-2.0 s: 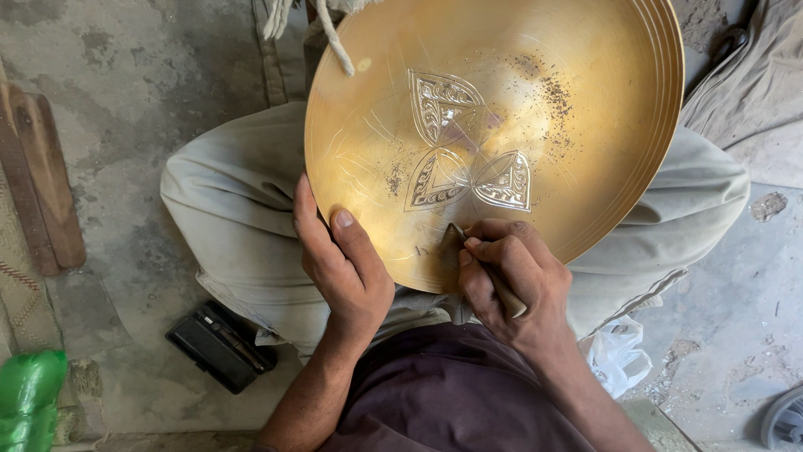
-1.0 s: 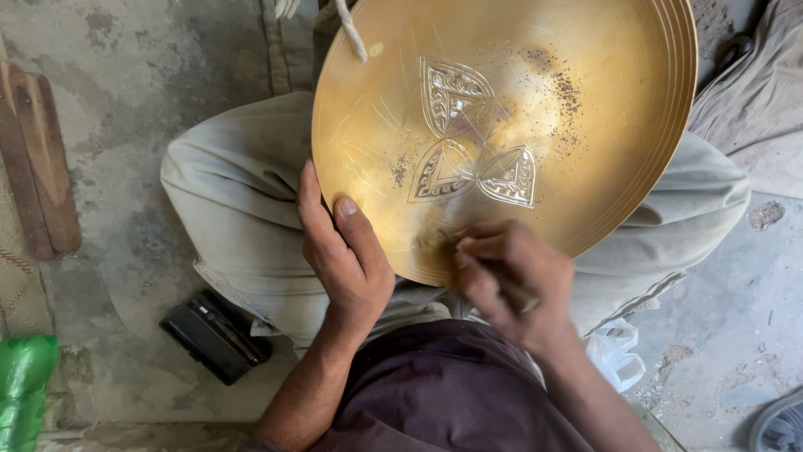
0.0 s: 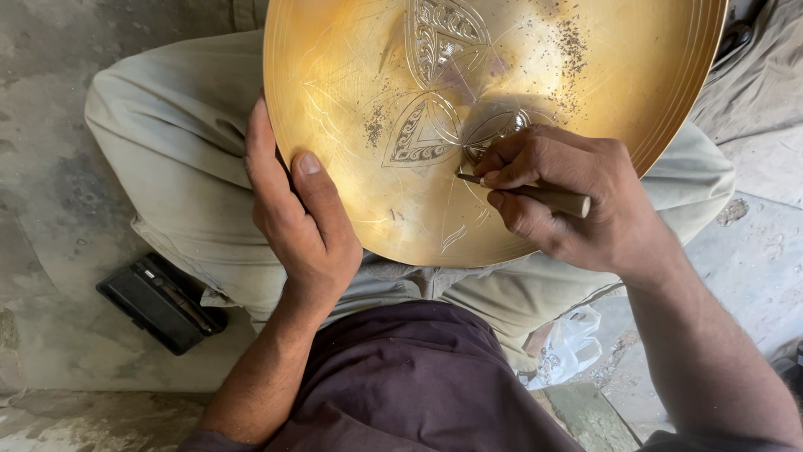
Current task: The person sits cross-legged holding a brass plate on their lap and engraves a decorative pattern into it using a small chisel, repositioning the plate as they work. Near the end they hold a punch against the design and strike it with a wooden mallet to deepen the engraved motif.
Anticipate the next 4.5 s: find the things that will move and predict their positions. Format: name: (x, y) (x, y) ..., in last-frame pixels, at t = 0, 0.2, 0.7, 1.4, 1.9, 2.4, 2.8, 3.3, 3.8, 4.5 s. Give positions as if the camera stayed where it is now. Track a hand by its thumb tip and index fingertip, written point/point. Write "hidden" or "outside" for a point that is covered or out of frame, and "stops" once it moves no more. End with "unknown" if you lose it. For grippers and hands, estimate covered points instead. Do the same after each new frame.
small engraving chisel: (524, 192) (524, 192) (527, 195) (532, 205) (539, 207) (542, 211) (521, 237) (498, 234) (487, 245) (468, 259)
right hand: (510, 192)/(501, 183) (506, 194)/(501, 182) (512, 188)/(507, 196) (513, 208)/(516, 207) (522, 216)/(522, 218) (517, 220)/(522, 218) (499, 225)/(495, 211) (478, 211)/(487, 212) (471, 222)/(479, 219) (448, 240)/(457, 232)

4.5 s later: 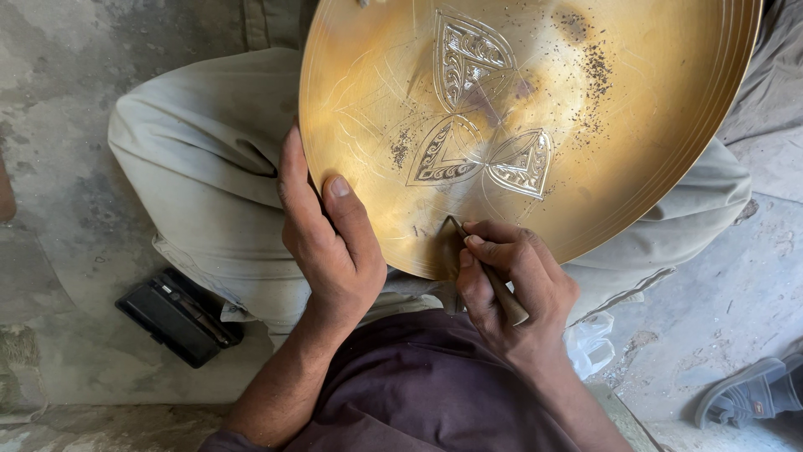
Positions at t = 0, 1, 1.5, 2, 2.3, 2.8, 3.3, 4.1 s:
small engraving chisel: (491, 272) (529, 274) (524, 278) (519, 285) (519, 291) (522, 293) (515, 247) (521, 248)
right hand: (470, 254)/(479, 246) (514, 251)/(526, 255) (507, 252)/(517, 258) (500, 265)/(507, 265) (494, 274)/(503, 272) (495, 278)/(502, 277) (488, 243)/(489, 228) (489, 240)/(497, 237)

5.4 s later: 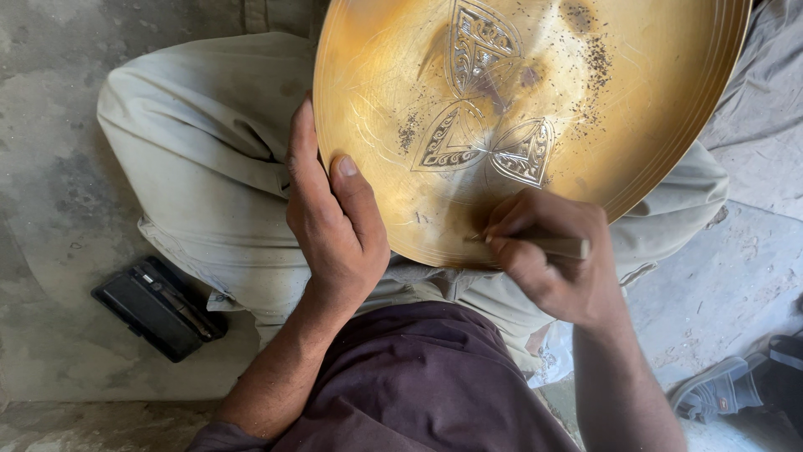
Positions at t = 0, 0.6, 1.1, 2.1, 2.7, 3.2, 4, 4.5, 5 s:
round brass plate: (529, 78) (522, 81) (520, 82) (519, 83) (524, 82) (524, 83) (509, 72) (491, 74) (439, 62)
small engraving chisel: (532, 245) (525, 260) (522, 262) (515, 267) (519, 229) (523, 238) (688, 221) (682, 210) (669, 206)
left hand: (346, 164)/(309, 114) (344, 165)/(307, 117) (342, 166)/(306, 117) (343, 166)/(306, 115) (342, 167)/(305, 120) (344, 168)/(304, 122) (325, 136)/(327, 100) outside (298, 163)/(234, 107)
right hand: (506, 243)/(505, 243) (508, 237)/(522, 244) (504, 237)/(513, 242) (489, 252)/(499, 245) (495, 231)/(497, 218) (500, 240)/(501, 231) (692, 210)/(684, 217) (691, 193)/(681, 192) (673, 189)/(669, 185)

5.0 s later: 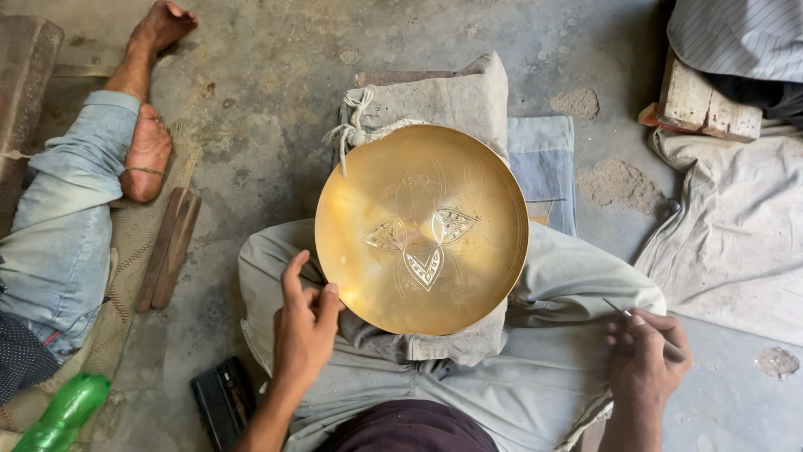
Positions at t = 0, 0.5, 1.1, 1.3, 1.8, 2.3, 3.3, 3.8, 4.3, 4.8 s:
small engraving chisel: (645, 330) (642, 335) (649, 337) (650, 335) (653, 335) (659, 338) (480, 281) (482, 284) (479, 301) (485, 303)
left hand: (333, 284)/(307, 256) (342, 165)/(334, 165) (342, 294)/(338, 295) (316, 244)/(315, 242) (337, 286)/(339, 275) (344, 263)/(335, 247) (344, 271)/(344, 245) stops
right hand: (641, 314)/(636, 311) (637, 321)/(636, 316) (642, 324)/(638, 324) (645, 322)/(638, 324) (649, 322)/(642, 325) (657, 325)/(650, 330) (459, 284)/(466, 274) (462, 286)/(468, 279) (466, 303)/(470, 300) (477, 308)/(472, 307)

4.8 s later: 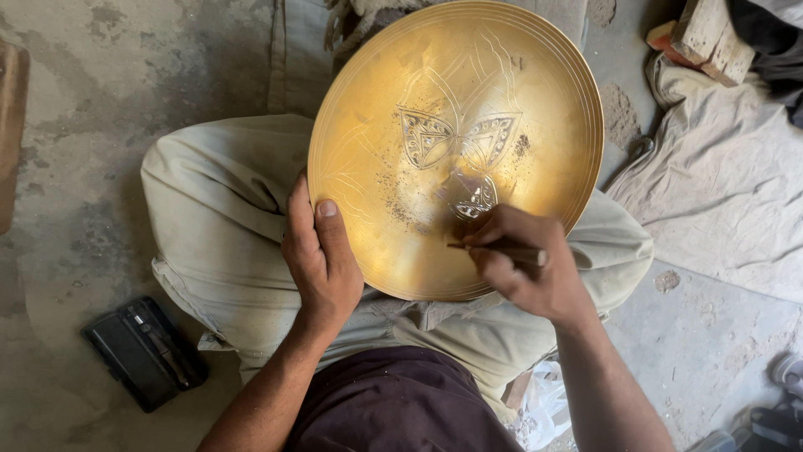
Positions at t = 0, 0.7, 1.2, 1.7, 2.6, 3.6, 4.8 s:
round brass plate: (455, 151) (416, 168) (421, 154) (469, 169) stops
small engraving chisel: (498, 251) (525, 419) (573, 359) (613, 383) (683, 353) (610, 294) (609, 296)
left hand: (328, 205)/(319, 163) (299, 215)/(299, 203) (313, 206)/(298, 176) (429, 289)/(438, 260) outside (495, 239)/(482, 232) (475, 358)/(483, 336)
right hand: (490, 257)/(480, 253) (502, 405)/(503, 419) (574, 331)/(579, 340) (615, 384)/(598, 377) (675, 329)/(654, 327) (607, 266)/(600, 268) (604, 277)/(590, 279)

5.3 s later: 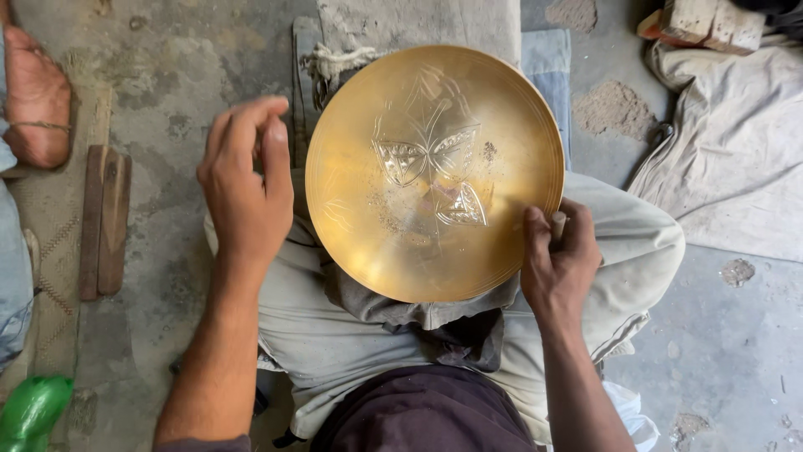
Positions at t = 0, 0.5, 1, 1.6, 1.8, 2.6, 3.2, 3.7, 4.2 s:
round brass plate: (434, 173) (428, 177) (418, 173) (418, 173) (424, 174) (786, 114) (685, 97) (758, 98) (451, 147)
small engraving chisel: (557, 227) (565, 160) (531, 55) (569, 94) (558, 181) hidden hidden hidden (616, 141)
knotted white rope: (336, 62) (334, 69) (401, 63) (367, 84) (358, 87) (366, 64) (355, 75) (356, 62) (430, 12)
left hand: (277, 123)/(283, 105) (336, 55)/(350, 22) (457, 63)/(486, 39) (399, 57)/(362, 19) (366, 65)/(341, 34) (355, 60)/(331, 43) (346, 69)/(324, 64) (373, 60)/(344, 34) (466, 29)/(433, 17)
right hand: (537, 211)/(547, 201) (539, 126)/(556, 105) (432, 47)/outside (492, 71)/(534, 58) (516, 140)/(527, 146) outside (749, 41)/(759, 45) outside/(788, 116) (560, 102)/(555, 114)

